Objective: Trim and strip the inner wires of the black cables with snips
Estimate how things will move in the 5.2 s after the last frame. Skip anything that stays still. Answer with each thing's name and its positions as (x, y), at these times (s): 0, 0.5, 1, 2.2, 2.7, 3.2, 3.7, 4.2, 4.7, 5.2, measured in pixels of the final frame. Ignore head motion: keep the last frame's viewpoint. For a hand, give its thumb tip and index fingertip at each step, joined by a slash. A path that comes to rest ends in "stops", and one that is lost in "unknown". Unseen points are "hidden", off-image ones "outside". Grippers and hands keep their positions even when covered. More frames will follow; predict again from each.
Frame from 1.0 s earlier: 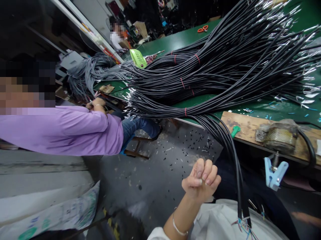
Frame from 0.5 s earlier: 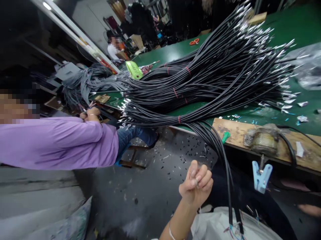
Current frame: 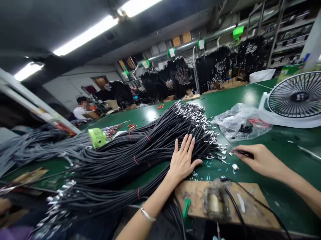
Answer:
black thread snips: (244, 153) (253, 154) (255, 151) (258, 151) (256, 151) (251, 150) (231, 144) (241, 153) (240, 159) (241, 159)
black multi-core cable: hidden hidden hidden hidden hidden (199, 148) (211, 158) (221, 153) (219, 160) (221, 158)
left hand: (203, 161)/(197, 140) (202, 159)/(195, 139) (205, 144)/(200, 132) (212, 150)/(207, 134) (206, 145)/(203, 133) (203, 150)/(205, 149) (215, 158)/(217, 157) (229, 153)/(234, 151) (226, 164)/(228, 163) (226, 159)/(228, 162)
right hand: (237, 152)/(232, 153) (240, 146)/(237, 154) (251, 138)/(255, 150) (251, 141)/(252, 152) (250, 142)/(250, 153) (242, 142)/(240, 152) (221, 144)/(226, 153) (229, 149)/(230, 155) (227, 156)/(227, 159) (231, 158)/(228, 161)

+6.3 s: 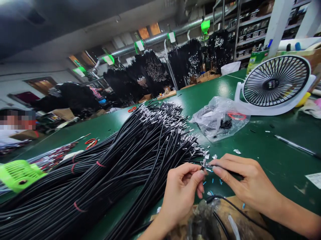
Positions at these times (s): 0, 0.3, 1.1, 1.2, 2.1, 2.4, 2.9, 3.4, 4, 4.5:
black thread snips: (227, 172) (228, 174) (233, 202) (227, 206) (233, 166) (228, 170) (228, 169) (231, 166) (225, 174) (228, 177)
black multi-core cable: (200, 170) (201, 178) (213, 190) (208, 183) (206, 173) (206, 175) (207, 172) (206, 176) (201, 177) (202, 180)
left hand: (206, 170)/(206, 180) (209, 175)/(209, 172) (215, 187)/(214, 205) (212, 178)/(210, 195) (211, 175)/(213, 176) (210, 177)/(211, 177) (215, 176)/(213, 184) (200, 178)/(210, 179) (195, 178)/(203, 180) (194, 178)/(203, 180)
right hand: (215, 168)/(208, 169) (213, 172)/(210, 172) (224, 186)/(217, 191) (224, 184)/(216, 185) (214, 167)/(213, 171) (214, 171)/(214, 176) (214, 170)/(215, 176) (211, 171)/(222, 187) (215, 176)/(204, 167) (213, 175)/(202, 173)

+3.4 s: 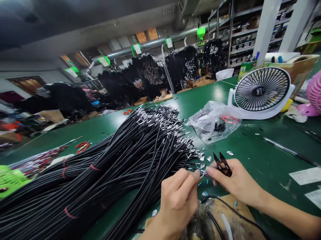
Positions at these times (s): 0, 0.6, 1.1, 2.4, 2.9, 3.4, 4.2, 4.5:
black thread snips: (223, 166) (217, 173) (221, 176) (219, 175) (222, 175) (225, 170) (231, 158) (222, 162)
left hand: (195, 178)/(204, 178) (190, 178)/(197, 179) (190, 177)/(197, 179) (190, 178)/(196, 178) (196, 174)/(199, 191) (205, 178)/(207, 193) (201, 172)/(203, 180) (202, 176)/(204, 180)
right hand: (205, 170)/(215, 186) (209, 175)/(199, 168) (207, 174)/(197, 173) (207, 172)/(198, 177) (209, 173)/(199, 172) (208, 172)/(212, 174) (212, 159)/(214, 160) (207, 171)/(210, 173)

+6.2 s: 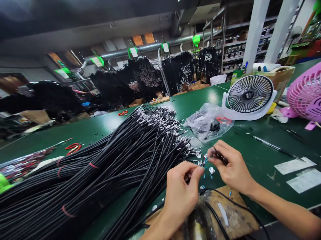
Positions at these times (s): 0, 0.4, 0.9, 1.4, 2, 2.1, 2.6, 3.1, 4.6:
black thread snips: (219, 157) (220, 155) (224, 159) (219, 171) (240, 139) (235, 147) (223, 156) (220, 165) (220, 157)
black multi-core cable: (198, 169) (197, 171) (198, 170) (202, 171) (189, 165) (191, 166) (196, 170) (202, 171) (203, 171)
left hand: (201, 168)/(204, 177) (200, 169)/(204, 174) (200, 170)/(203, 176) (203, 167)/(203, 189) (195, 162)/(194, 172) (195, 161)/(195, 170) (196, 170)/(201, 177) (205, 166)/(200, 187) (203, 167)/(199, 185)
right hand: (212, 153)/(212, 158) (207, 166)/(208, 166) (210, 163)/(209, 162) (222, 168)/(210, 168) (221, 143)/(220, 148) (219, 144)/(220, 147) (207, 161)/(206, 160) (216, 166)/(210, 168) (206, 167)/(209, 170)

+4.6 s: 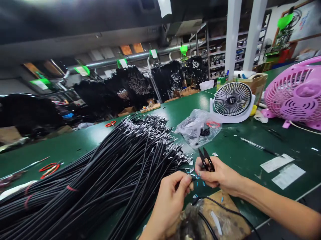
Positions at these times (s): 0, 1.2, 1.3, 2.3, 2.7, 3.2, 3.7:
black thread snips: (207, 162) (213, 163) (213, 163) (215, 164) (211, 160) (213, 160) (211, 162)
left hand: (191, 175)/(189, 195) (191, 173)/(189, 194) (192, 174)/(191, 194) (191, 183)/(190, 193) (192, 182)/(190, 193) (192, 182)/(190, 194) (188, 183)/(191, 192)
right hand: (194, 174)/(198, 177) (198, 168)/(198, 172) (198, 168)/(199, 171) (198, 171)/(200, 177) stops

